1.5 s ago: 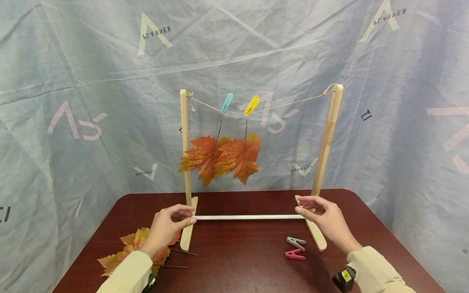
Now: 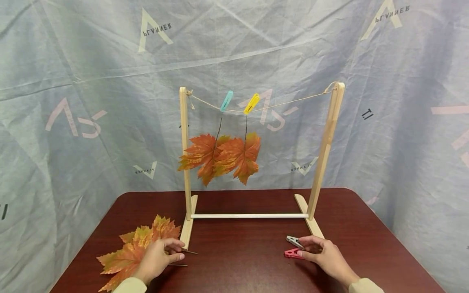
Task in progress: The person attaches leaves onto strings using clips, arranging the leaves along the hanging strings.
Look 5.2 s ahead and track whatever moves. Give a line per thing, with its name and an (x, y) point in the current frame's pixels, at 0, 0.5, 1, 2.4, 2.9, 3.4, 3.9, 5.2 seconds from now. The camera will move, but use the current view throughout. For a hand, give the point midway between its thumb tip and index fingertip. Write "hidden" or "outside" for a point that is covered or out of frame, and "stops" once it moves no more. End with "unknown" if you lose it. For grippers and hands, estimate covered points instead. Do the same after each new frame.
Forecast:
red clothespin: (293, 254) (292, 254) (293, 253) (293, 243) (291, 241) (291, 234) (290, 221) (292, 193)
orange maple leaf: (125, 263) (125, 263) (125, 263) (125, 263) (122, 267) (148, 271) (166, 268) (210, 244)
left hand: (195, 250) (194, 260) (191, 265) (193, 258) (195, 250) (201, 241) (212, 229) (241, 195)
right hand: (305, 246) (302, 252) (302, 250) (302, 244) (300, 239) (299, 231) (297, 218) (301, 193)

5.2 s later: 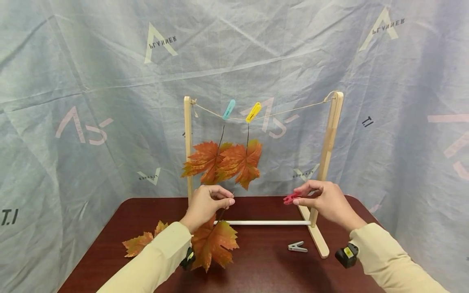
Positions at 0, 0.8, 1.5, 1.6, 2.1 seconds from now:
red clothespin: (293, 198) (293, 174) (293, 158) (293, 156) (293, 144)
orange maple leaf: (213, 242) (232, 224) (242, 211) (246, 211) (254, 203)
left hand: (243, 200) (257, 180) (267, 168) (268, 166) (275, 156)
right hand: (302, 198) (303, 173) (304, 157) (304, 155) (304, 141)

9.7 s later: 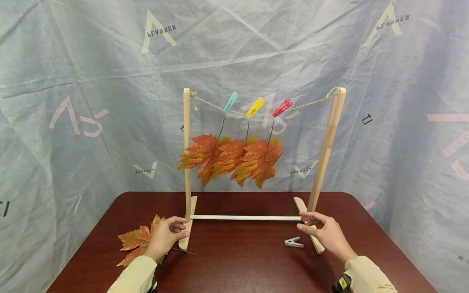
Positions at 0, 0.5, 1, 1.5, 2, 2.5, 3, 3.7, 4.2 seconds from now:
gray clothespin: (294, 243) (294, 243) (293, 242) (293, 243) (291, 242) (292, 234) (293, 229) (293, 219) (293, 207)
orange maple leaf: (141, 242) (141, 242) (144, 241) (142, 246) (142, 246) (143, 245) (146, 242) (160, 249) (176, 246)
left hand: (198, 226) (193, 239) (191, 244) (188, 252) (191, 259) (193, 254) (195, 245) (203, 230) (210, 212)
right hand: (306, 219) (306, 231) (303, 238) (301, 242) (300, 244) (300, 234) (301, 227) (300, 215) (300, 203)

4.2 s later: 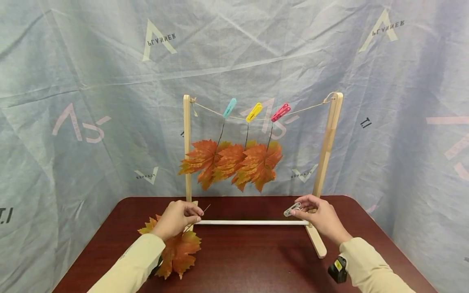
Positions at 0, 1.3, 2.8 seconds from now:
gray clothespin: (292, 210) (296, 173) (312, 120)
orange maple leaf: (176, 250) (232, 224) (282, 179)
left hand: (211, 216) (258, 186) (302, 141)
right hand: (301, 207) (306, 171) (323, 119)

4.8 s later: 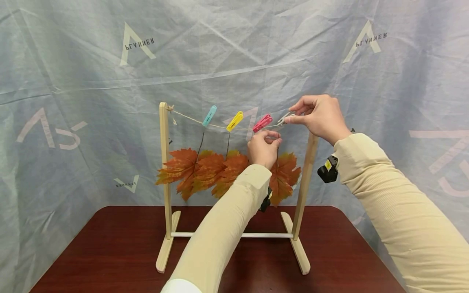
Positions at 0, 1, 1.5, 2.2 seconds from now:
orange maple leaf: (282, 175) (277, 173) (265, 172) (265, 172)
left hand: (289, 137) (289, 138) (278, 145) (253, 163)
right hand: (296, 117) (294, 115) (303, 116) (299, 158)

